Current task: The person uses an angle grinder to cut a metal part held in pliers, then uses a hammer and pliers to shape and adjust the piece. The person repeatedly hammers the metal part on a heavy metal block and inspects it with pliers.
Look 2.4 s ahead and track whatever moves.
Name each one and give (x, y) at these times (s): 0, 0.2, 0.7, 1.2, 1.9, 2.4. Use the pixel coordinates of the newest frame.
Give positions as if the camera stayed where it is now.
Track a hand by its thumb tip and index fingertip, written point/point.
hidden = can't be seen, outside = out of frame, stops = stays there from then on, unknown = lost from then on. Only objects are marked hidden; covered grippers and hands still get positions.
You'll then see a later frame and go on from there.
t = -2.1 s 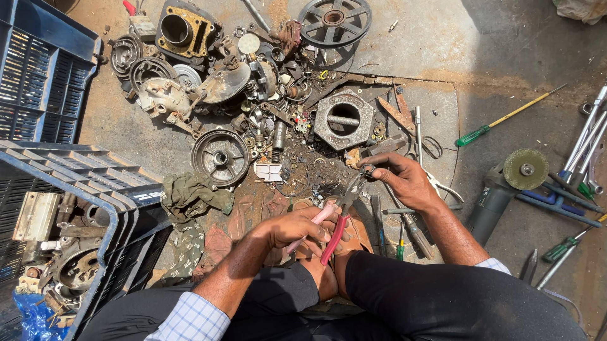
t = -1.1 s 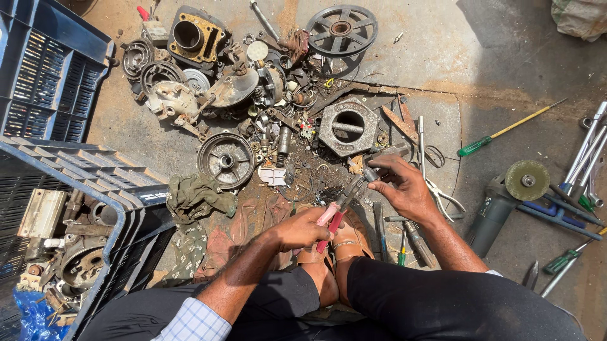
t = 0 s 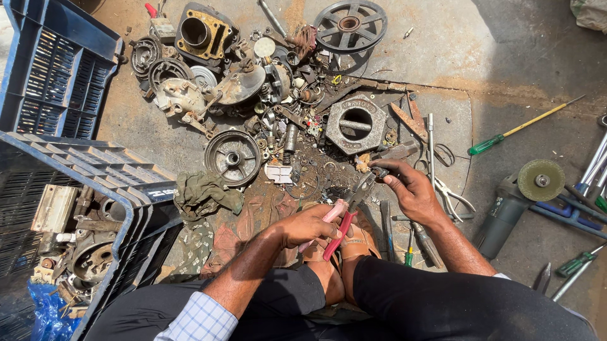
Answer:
left hand: (340, 234)/(352, 221) (341, 234)/(353, 219) (345, 230)/(353, 226) (346, 221)/(352, 226) (367, 243)/(348, 225) (364, 241)/(353, 235)
right hand: (383, 178)/(376, 165) (384, 177)/(377, 164) (384, 180)/(376, 164) (386, 180)/(380, 164) (391, 180)/(377, 175) (393, 176)/(374, 181)

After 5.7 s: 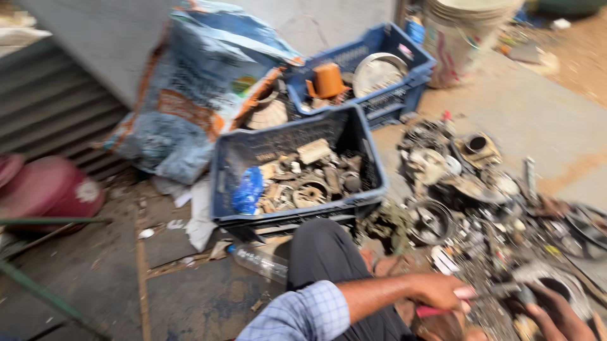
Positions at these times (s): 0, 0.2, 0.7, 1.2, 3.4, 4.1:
pliers with red and pink handles: (465, 296) (489, 304) (544, 289) (566, 303) (503, 269) (493, 270)
small dark metal part: (525, 295) (551, 311) (601, 297) outside (535, 265) (522, 267)
left hand: (464, 309)/(461, 303) (483, 318)/(478, 312) (541, 300)/(535, 299) (565, 314)/(553, 308) (500, 283)/(493, 275) (493, 288)/(485, 281)
right hand: (544, 310)/(538, 289) (564, 340)/(563, 318) outside/(599, 299) outside (596, 333)/(590, 334) outside

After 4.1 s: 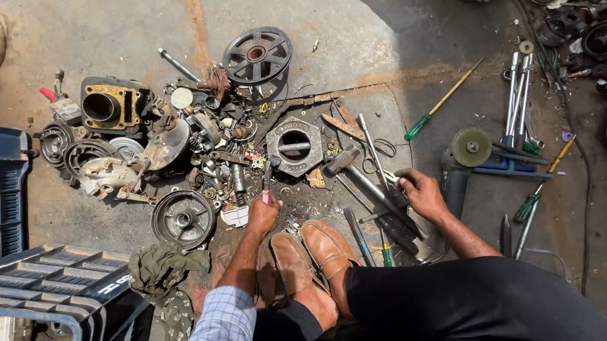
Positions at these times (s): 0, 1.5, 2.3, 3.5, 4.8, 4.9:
pliers with red and pink handles: (267, 191) (274, 183) (274, 185) (283, 179) (279, 190) (276, 192)
metal-handled hammer: (358, 177) (288, 165) (293, 164) (315, 169) (335, 160) (342, 167)
left hand: (282, 203)/(274, 206) (278, 198)/(265, 184) (281, 197)/(273, 194) (293, 185)/(278, 188) (290, 200)/(276, 198) (287, 203)/(278, 202)
right hand: (399, 179)/(396, 174) (318, 192)/(318, 171) (315, 197)/(319, 174) (328, 205)/(333, 184) (342, 198)/(346, 179) (345, 204)/(349, 191)

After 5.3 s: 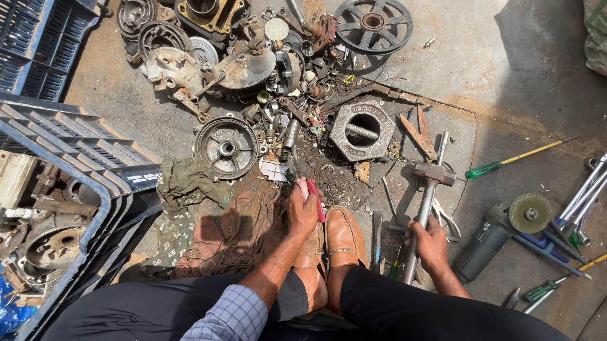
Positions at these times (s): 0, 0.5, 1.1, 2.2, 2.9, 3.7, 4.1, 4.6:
pliers with red and pink handles: (305, 183) (307, 193) (304, 180) (296, 185) (296, 183) (288, 192) (286, 198) (292, 196)
metal-handled hammer: (429, 193) (404, 187) stops
left hand: (312, 194)/(314, 186) (314, 203)/(310, 200) (311, 189)/(307, 186) (304, 196)/(299, 194) (308, 189)/(298, 185) (297, 202)/(297, 200) (296, 212)/(295, 206) (299, 206)/(300, 202)
right hand: (413, 222)/(413, 222) (424, 207)/(418, 198) (318, 145)/(349, 129) (308, 126)/(336, 144) (307, 127)/(338, 137) (302, 141)/(325, 143) (307, 143)/(325, 147) (330, 135)/(342, 137)

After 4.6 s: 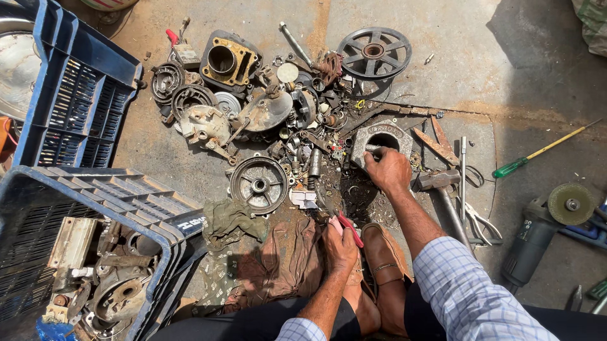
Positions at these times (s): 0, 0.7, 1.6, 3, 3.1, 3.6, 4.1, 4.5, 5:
left hand: (346, 227)/(346, 223) (348, 227)/(347, 222) (346, 227)/(345, 222) (344, 230)/(341, 227) (344, 230)/(343, 226) (343, 226)/(341, 225) (342, 221)/(337, 214) (344, 224)/(337, 222) (345, 229)/(346, 224)
right hand: (366, 155)/(376, 155) (351, 146)/(371, 149) (350, 180)/(373, 154) (340, 155)/(369, 163) (340, 152)/(370, 163) (339, 153)/(368, 161) (344, 165)/(373, 164) (343, 168)/(372, 166) (352, 175)/(371, 162)

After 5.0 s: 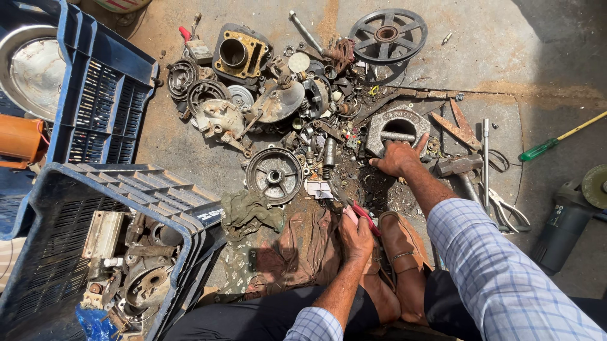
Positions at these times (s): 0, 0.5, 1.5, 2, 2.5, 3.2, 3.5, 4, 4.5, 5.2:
pliers with red and pink handles: (351, 207) (351, 207) (354, 206) (353, 205) (354, 203) (378, 146) (373, 138) (364, 196) stops
left hand: (362, 215)/(363, 210) (365, 212)/(362, 208) (365, 210)/(362, 203) (363, 209)/(358, 204) (364, 210)/(363, 203) (391, 153)/(389, 145) (395, 143)/(385, 143) (410, 147)/(400, 136) (445, 122)/(421, 129) (444, 118)/(421, 128)
right hand: (368, 160)/(388, 147) (372, 162)/(389, 154) (368, 160)/(388, 150) (369, 156)/(388, 156) (378, 164)/(392, 154) (389, 165)/(398, 146) (404, 167)/(409, 142) (418, 160)/(416, 146) (415, 165)/(415, 155) (435, 146)/(440, 135)

